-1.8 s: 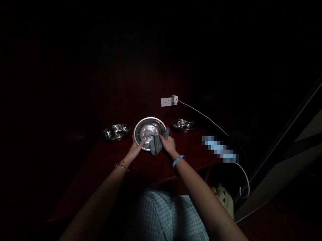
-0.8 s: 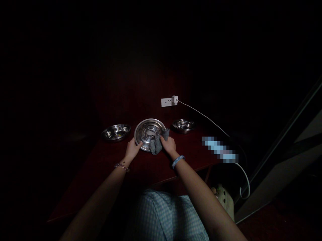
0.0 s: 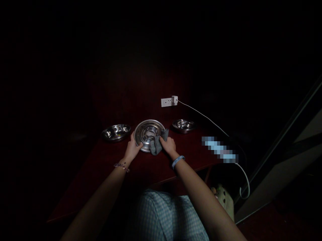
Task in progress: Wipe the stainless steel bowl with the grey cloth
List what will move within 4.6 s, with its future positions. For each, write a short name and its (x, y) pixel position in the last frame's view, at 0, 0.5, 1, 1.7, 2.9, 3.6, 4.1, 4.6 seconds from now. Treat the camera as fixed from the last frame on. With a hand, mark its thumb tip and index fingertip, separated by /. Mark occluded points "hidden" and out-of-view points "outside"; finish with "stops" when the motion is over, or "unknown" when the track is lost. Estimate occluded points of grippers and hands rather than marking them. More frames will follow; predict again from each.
left hand: (142, 143)/(136, 131) (142, 142)/(137, 131) (147, 140)/(141, 131) (142, 140)/(142, 136) stops
right hand: (160, 136)/(161, 141) (160, 136)/(161, 141) (161, 135)/(159, 140) (156, 138)/(155, 140) stops

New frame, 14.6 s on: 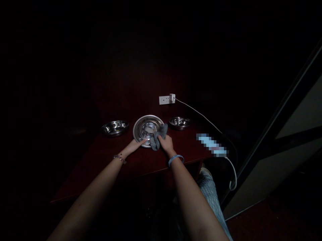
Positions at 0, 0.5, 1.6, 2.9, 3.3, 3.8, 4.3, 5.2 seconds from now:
left hand: (148, 138)/(147, 132) (148, 138)/(148, 132) (141, 132)/(147, 135) (150, 142)/(151, 137) (146, 140)/(147, 137) (140, 133)/(140, 132) (143, 133)/(143, 131) (147, 140)/(147, 133)

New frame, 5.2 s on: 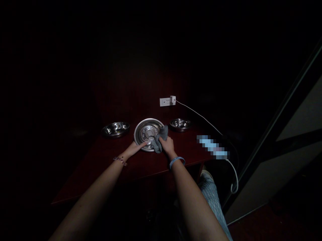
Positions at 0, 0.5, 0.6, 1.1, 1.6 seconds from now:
left hand: (148, 141)/(148, 135) (133, 129)/(139, 130) (128, 128)/(135, 132) (137, 134)/(136, 134) (136, 134)/(136, 133)

